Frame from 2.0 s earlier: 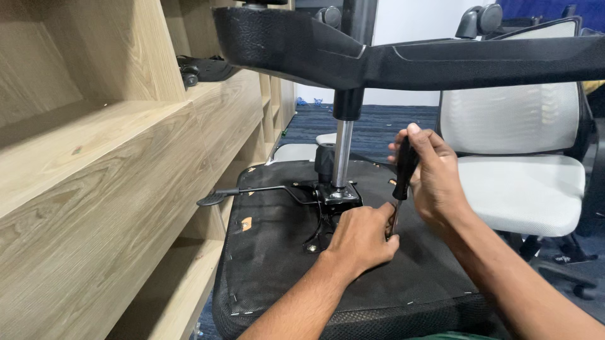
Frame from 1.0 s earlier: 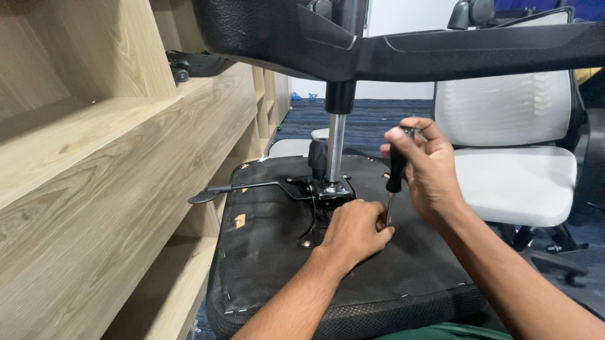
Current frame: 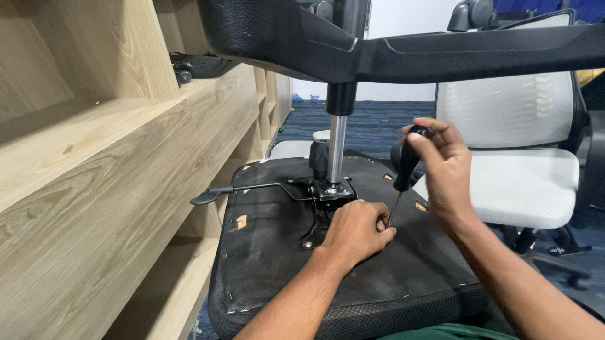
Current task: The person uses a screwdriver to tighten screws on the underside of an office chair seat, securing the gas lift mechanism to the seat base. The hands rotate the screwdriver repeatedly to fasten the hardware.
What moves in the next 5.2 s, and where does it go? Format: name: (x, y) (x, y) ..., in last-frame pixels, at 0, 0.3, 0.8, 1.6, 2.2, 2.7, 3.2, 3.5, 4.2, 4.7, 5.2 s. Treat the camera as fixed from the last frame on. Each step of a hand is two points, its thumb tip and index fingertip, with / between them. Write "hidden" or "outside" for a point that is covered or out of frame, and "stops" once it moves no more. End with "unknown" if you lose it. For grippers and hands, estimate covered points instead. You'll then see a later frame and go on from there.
right hand: (413, 137)/(415, 123) (420, 131)/(421, 119) (426, 132)/(421, 125) (405, 132)/(409, 121) (412, 129)/(414, 123) (411, 126)/(424, 129) (408, 132)/(412, 129) (407, 130)/(415, 126) (412, 129)/(408, 118) (400, 133)/(410, 123) (408, 128)/(418, 106)

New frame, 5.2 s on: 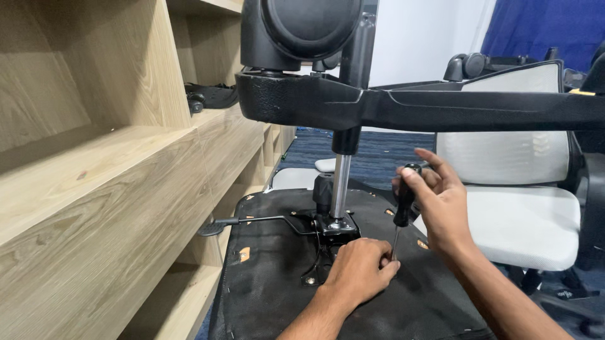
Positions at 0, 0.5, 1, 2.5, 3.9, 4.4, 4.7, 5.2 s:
right hand: (408, 174)/(418, 152) (407, 185)/(412, 161) (400, 188)/(408, 164) (413, 179)/(418, 161) (411, 181)/(415, 172) (422, 179)/(418, 165) (412, 184)/(412, 164) (421, 180)/(416, 165)

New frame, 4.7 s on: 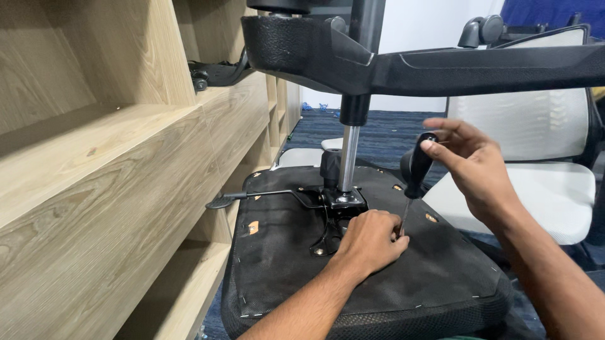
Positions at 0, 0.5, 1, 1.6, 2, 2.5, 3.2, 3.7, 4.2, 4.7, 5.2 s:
left hand: (403, 239)/(394, 238) (402, 238)/(395, 238) (403, 239)/(395, 236) (403, 239)/(394, 239) (403, 239)/(396, 238) (399, 239)/(395, 238) (400, 238)/(398, 235) (401, 239)/(402, 228) (403, 232)/(399, 212) (402, 241)/(408, 241) (404, 236)/(402, 236)
right hand: (425, 148)/(425, 129) (434, 145)/(429, 131) (429, 142)/(434, 137) (441, 138)/(440, 126) (449, 141)/(444, 129) (438, 139)/(429, 132) (448, 137)/(439, 130) (437, 133)/(426, 130) (430, 142)/(429, 140) (432, 141)/(430, 129) (440, 138)/(430, 128)

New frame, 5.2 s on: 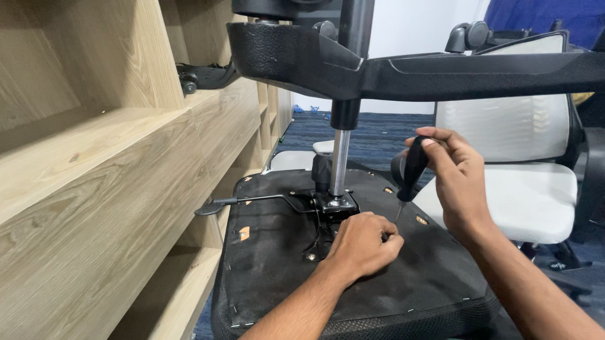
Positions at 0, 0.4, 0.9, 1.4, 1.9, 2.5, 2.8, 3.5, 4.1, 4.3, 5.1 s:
left hand: (394, 240)/(392, 240) (390, 247)/(388, 249) (388, 254)/(395, 253) (388, 250)/(394, 251) (391, 250)/(393, 251) (392, 246)/(397, 245) (391, 248)/(395, 248) (400, 252)/(397, 249) (390, 247)/(396, 248) (395, 250)/(383, 253) (388, 231)/(379, 236)
right hand: (428, 143)/(418, 133) (425, 141)/(417, 132) (424, 141)/(415, 134) (413, 148)/(413, 140) (417, 148)/(422, 142) (426, 144)/(416, 134) (426, 144)/(423, 131) (418, 146)/(422, 139) (426, 142)/(425, 131) (417, 148)/(427, 139) (424, 145)/(428, 139)

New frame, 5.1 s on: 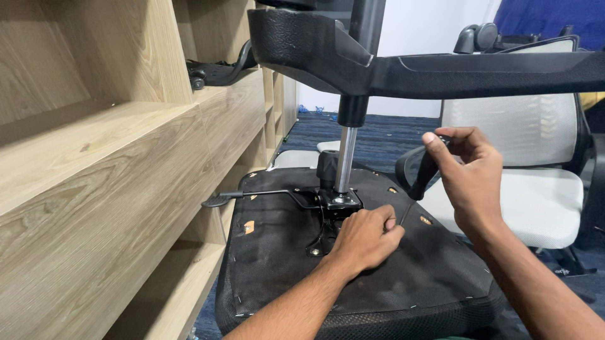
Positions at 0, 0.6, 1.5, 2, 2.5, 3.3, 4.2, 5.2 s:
left hand: (393, 228)/(384, 233) (387, 225)/(395, 237) (388, 213)/(390, 228) (401, 238)/(397, 229) (399, 243)/(398, 232) stops
right hand: (432, 142)/(436, 137) (437, 136)/(435, 125) (447, 137)/(439, 132) (455, 137)/(442, 135) (431, 132)/(426, 137) (450, 134)/(434, 135) (435, 142)/(435, 138) (441, 137)/(436, 130)

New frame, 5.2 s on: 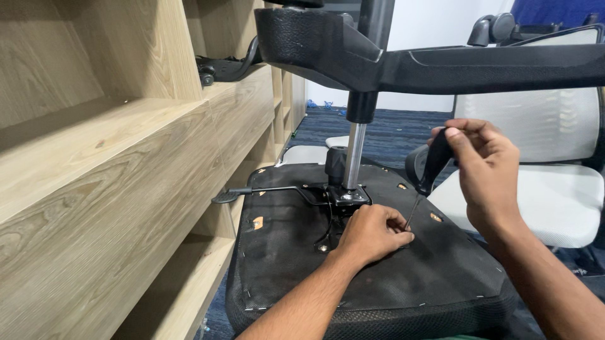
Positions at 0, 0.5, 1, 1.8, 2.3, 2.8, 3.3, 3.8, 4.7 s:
right hand: (453, 132)/(448, 126) (458, 130)/(452, 130) (444, 134)/(443, 138) (434, 136)/(446, 132) (444, 134)/(450, 132) (443, 135)/(444, 127) (453, 132)/(446, 124) (450, 134)/(445, 124) (450, 135)/(441, 128)

